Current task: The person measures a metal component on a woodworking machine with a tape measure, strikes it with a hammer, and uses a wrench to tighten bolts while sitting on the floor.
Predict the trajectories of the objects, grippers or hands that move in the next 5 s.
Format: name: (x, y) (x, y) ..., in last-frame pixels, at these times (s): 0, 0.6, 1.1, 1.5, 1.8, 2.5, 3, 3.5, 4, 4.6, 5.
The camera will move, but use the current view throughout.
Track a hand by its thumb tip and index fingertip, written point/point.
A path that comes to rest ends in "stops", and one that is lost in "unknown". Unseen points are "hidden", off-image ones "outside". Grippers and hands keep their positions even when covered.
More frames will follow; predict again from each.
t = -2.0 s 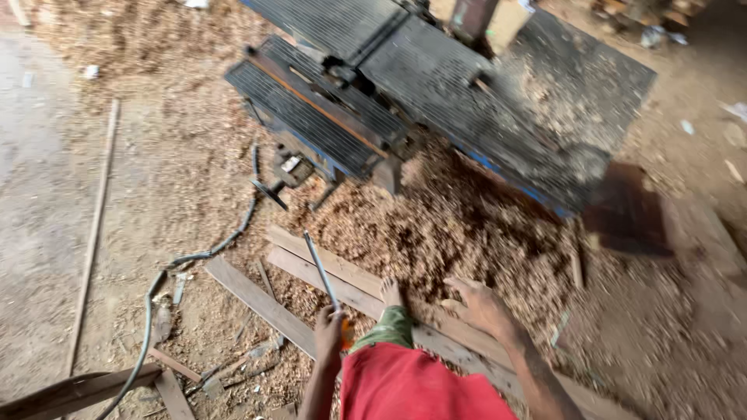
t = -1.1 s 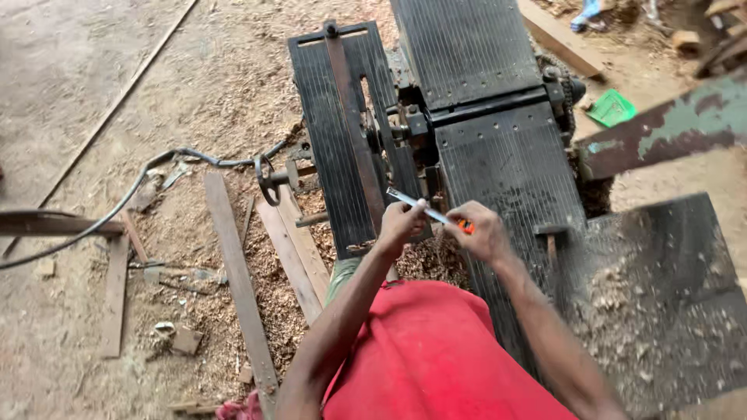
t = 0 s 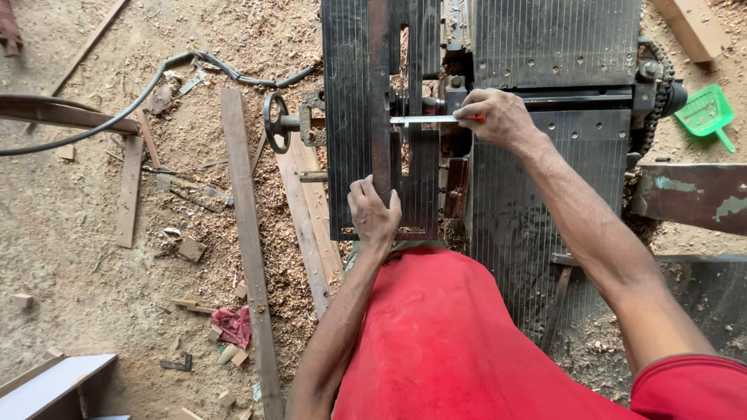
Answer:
orange tape measure: (477, 118) (473, 118) (475, 120) (476, 122) (499, 123) (390, 167) (379, 205) (384, 205) stops
wooden-handled hammer: (559, 297) (559, 297) (559, 297) (559, 297) (559, 297) (559, 297) (510, 126) (408, 40) (409, 34) (418, 36) (410, 39)
rusty metal fence bar: (381, 107) (374, 96) (385, 123) (390, 137) (381, 108) stops
left hand: (393, 192)/(370, 176) (389, 172)/(362, 163) unknown
right hand: (461, 122)/(458, 119) (455, 123)/(452, 118) (459, 122)/(456, 119) (459, 122)/(455, 118) (479, 127)/(475, 117) (555, 291)/(593, 291) (502, 151)/(513, 131) (412, 41)/(419, 25) (415, 34)/(414, 26) (413, 40)/(416, 31) (410, 45)/(419, 26)

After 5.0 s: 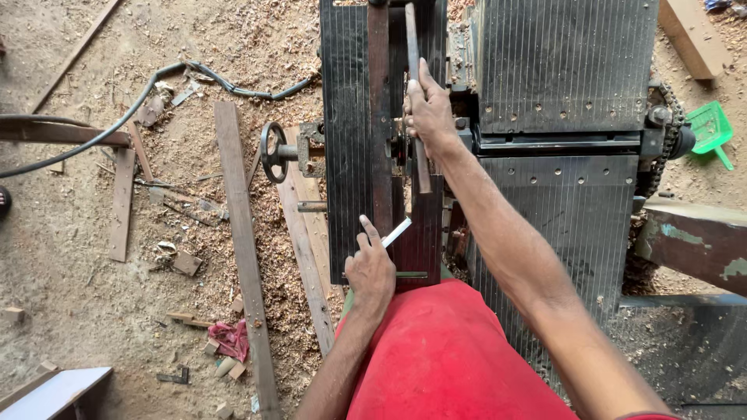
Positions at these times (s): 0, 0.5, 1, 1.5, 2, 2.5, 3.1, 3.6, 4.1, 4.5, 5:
orange tape measure: (389, 239) (391, 276) (447, 245) (439, 236) (491, 168) (479, 156) (477, 156) (478, 157) stops
wooden-handled hammer: (414, 76) (540, 237) (547, 273) stops
left hand: (377, 250)/(361, 220) (383, 247)/(381, 239) (445, 216)/(450, 223) (431, 225)/(430, 222) (401, 161)/(393, 166) (404, 250)/(361, 228) (388, 251)/(365, 234) stops
right hand: (414, 80)/(423, 56) (528, 256)/(536, 261) (439, 259)/(449, 216) (435, 240)/(434, 222) (469, 177)/(480, 169) (461, 161)/(471, 157) (459, 161)/(470, 156) (459, 162)/(472, 157) stops

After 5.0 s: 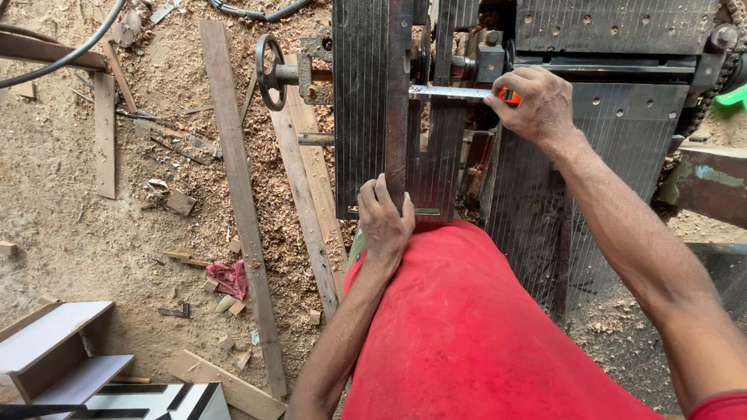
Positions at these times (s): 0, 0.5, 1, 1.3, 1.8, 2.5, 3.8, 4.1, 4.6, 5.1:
orange tape measure: (508, 96) (510, 97) (507, 99) (511, 99) (531, 39) (520, 33) (542, 169) stops
rusty metal fence bar: (397, 79) (398, 79) (398, 76) (401, 72) (398, 62) stops
metal bolt with nut: (397, 217) (397, 217) (397, 217) (397, 217) (397, 217) (397, 217) (397, 217) (387, 203) (391, 205) (393, 200)
left hand: (404, 194)/(382, 175) (407, 196)/(382, 174) (409, 194)/(383, 174) (412, 194)/(385, 173) (414, 88)/(373, 70) (427, 46)/(397, 7) (375, 216)/(370, 215) (385, 213)/(385, 205) (391, 210)/(389, 201) (390, 206)/(391, 199)
right hand: (487, 98)/(502, 96) (488, 100)/(502, 97) (488, 100)/(501, 96) (493, 99)/(505, 95) (512, 45)/(525, 38) (506, 33)/(513, 25) (527, 174)/(541, 153) (430, 209)/(423, 191) (384, 221)/(400, 211) (402, 221)/(405, 210)

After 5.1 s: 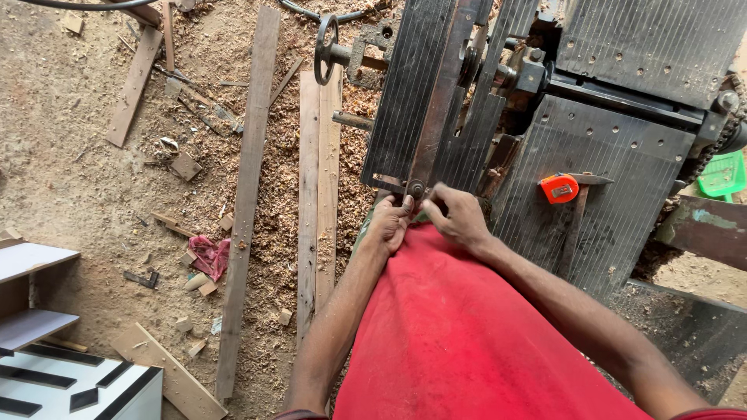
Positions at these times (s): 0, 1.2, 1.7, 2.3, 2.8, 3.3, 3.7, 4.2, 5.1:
orange tape measure: (559, 189) (559, 189) (559, 189) (559, 189) (559, 189) (559, 189) (559, 189) (559, 189) (572, 206)
left hand: (411, 197)/(412, 193) (412, 198)/(411, 195) (411, 198)/(412, 195) (413, 199)/(413, 196) (410, 198)/(413, 194) (411, 201)/(413, 192) (414, 203)/(416, 197) (405, 191)/(418, 194) (427, 195)/(416, 203)
right hand: (427, 200)/(430, 193) (426, 215)/(428, 203) (426, 215)/(429, 202) (423, 210)/(430, 195) (415, 196)/(433, 190) (424, 197)/(435, 192) (423, 198)/(435, 197) (424, 195)/(436, 192) (565, 216)/(603, 199)

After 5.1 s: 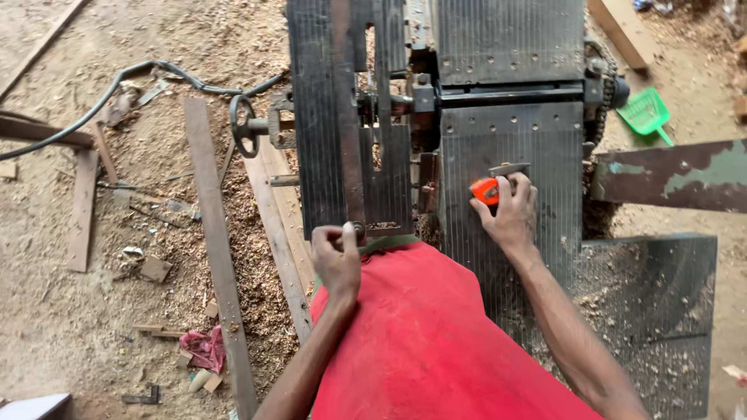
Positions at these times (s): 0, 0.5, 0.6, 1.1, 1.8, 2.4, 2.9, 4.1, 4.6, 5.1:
orange tape measure: (487, 191) (430, 192) (421, 188) (445, 114) (440, 113) (436, 106) (437, 108) (438, 113) stops
left hand: (347, 227)/(343, 236) (418, 182)/(416, 182) (411, 178)/(409, 175) (370, 126)/(362, 113) (357, 114)/(356, 117) (355, 113)/(353, 110) (355, 114)/(353, 112) (335, 96)/(330, 90) (345, 96)/(335, 92) (345, 97)/(336, 92)
right hand: (479, 203)/(501, 179) (421, 195)/(428, 173) (413, 190)/(416, 169) (431, 121)/(439, 117) (424, 119)/(432, 112) (422, 116)/(429, 110) stops

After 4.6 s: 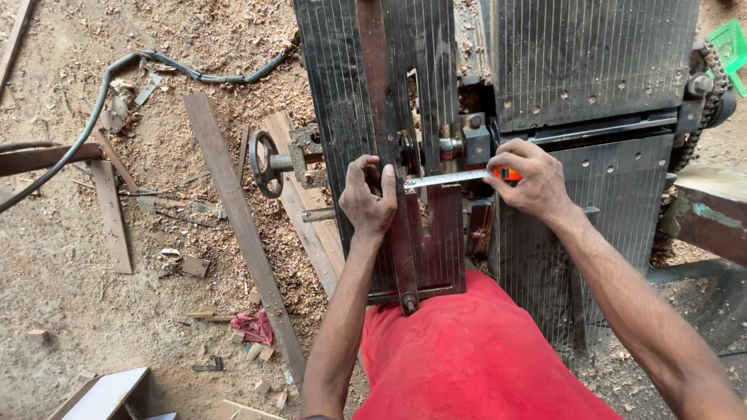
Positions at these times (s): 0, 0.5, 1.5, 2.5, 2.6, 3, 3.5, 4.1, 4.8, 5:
orange tape measure: (507, 174) (506, 176) (507, 177) (507, 178) (507, 177) (516, 177) (513, 125) (507, 123) stops
left hand: (387, 165)/(374, 160) (388, 166)/(375, 160) (389, 171)/(377, 164) (388, 173)/(376, 166) (388, 173)/(376, 166) (389, 173)/(377, 167) (399, 164)/(386, 150) (409, 143)/(407, 137) (469, 180)/(464, 178) (580, 261)/(575, 239)
right hand: (486, 178)/(493, 169) (486, 179)/(492, 171) (487, 182)/(494, 176) (487, 184)/(493, 177) (486, 184)/(493, 177) (495, 184)/(502, 176) (494, 137)/(503, 130) stops

